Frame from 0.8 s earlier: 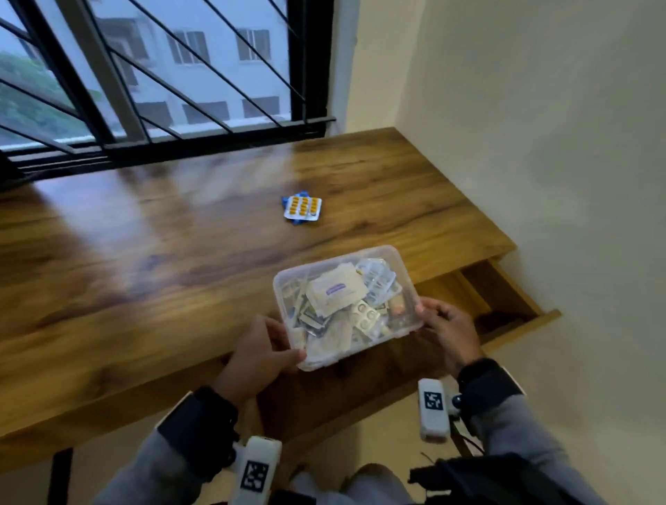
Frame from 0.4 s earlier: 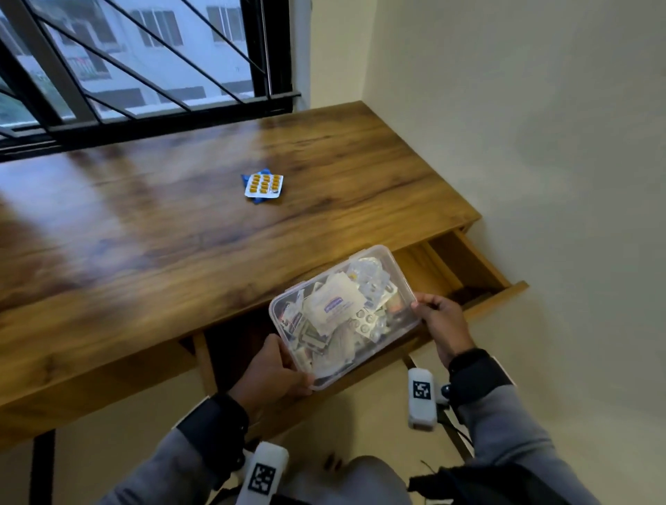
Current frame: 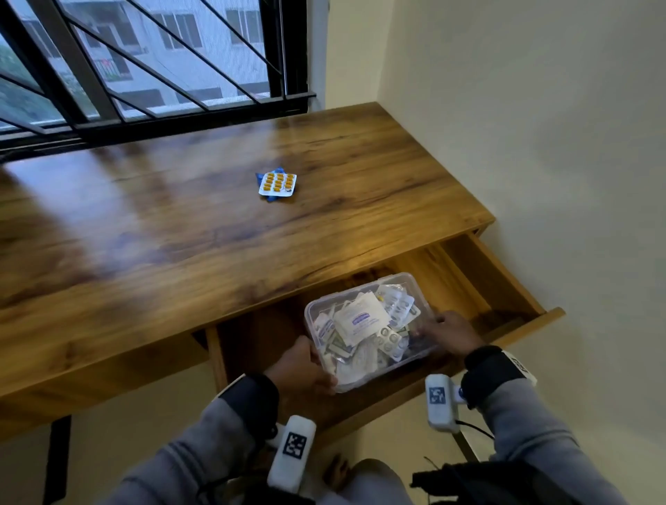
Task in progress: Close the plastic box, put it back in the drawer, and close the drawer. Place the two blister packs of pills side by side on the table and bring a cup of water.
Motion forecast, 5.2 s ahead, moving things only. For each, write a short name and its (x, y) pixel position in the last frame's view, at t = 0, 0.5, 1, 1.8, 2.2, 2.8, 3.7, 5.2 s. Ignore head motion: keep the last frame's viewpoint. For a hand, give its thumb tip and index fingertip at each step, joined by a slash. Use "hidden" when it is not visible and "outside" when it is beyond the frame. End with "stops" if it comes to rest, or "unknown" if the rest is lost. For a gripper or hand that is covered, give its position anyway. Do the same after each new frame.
clear plastic medicine box: (369, 330) (369, 322) (366, 314) hidden hidden hidden hidden hidden
wooden drawer: (390, 380) (390, 380) (390, 368) (342, 296) hidden hidden hidden hidden
blister pack of yellow pills: (278, 184) (278, 184) (278, 184) (278, 184) (278, 184) (257, 187) (196, 193) (218, 193)
blue blister pack: (271, 178) (271, 178) (271, 178) (271, 178) (271, 178) (251, 185) (175, 206) (170, 195)
left hand: (334, 380)/(325, 350) (331, 368)/(324, 344) (367, 436)/(352, 409) (288, 332)/(284, 290) (235, 294)/(241, 272) (184, 245)/(188, 233) (177, 211)/(164, 192) (22, 235)/outside
right hand: (410, 329)/(421, 325) (415, 317)/(421, 309) (435, 406)/(428, 382) (358, 300)/(345, 269) (289, 280)/(295, 260) (249, 194)/(269, 177) (203, 183)/(205, 184) (49, 201)/(43, 194)

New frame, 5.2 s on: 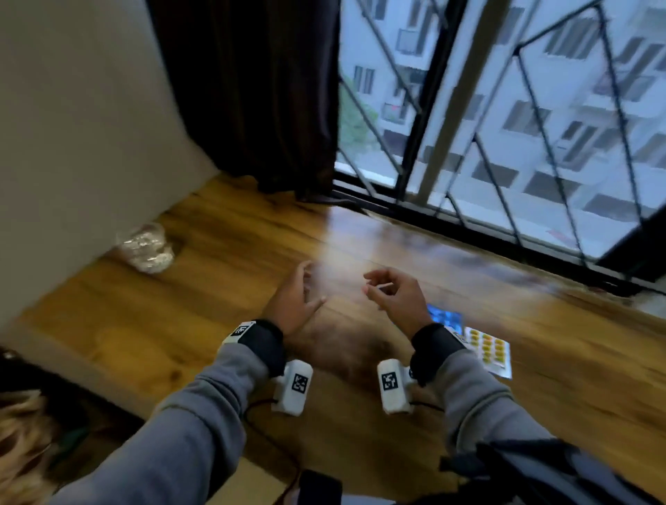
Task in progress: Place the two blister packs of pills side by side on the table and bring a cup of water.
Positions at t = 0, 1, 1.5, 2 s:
clear drinking glass: (147, 249) (157, 242) (299, 260) (390, 295)
left hand: (325, 298)/(313, 263) (171, 262)/(160, 241) (301, 285)/(294, 251) (382, 317)/(388, 287)
right hand: (364, 288)/(365, 281) (165, 265)/(174, 243) (303, 285)/(310, 259) (381, 316)/(398, 298)

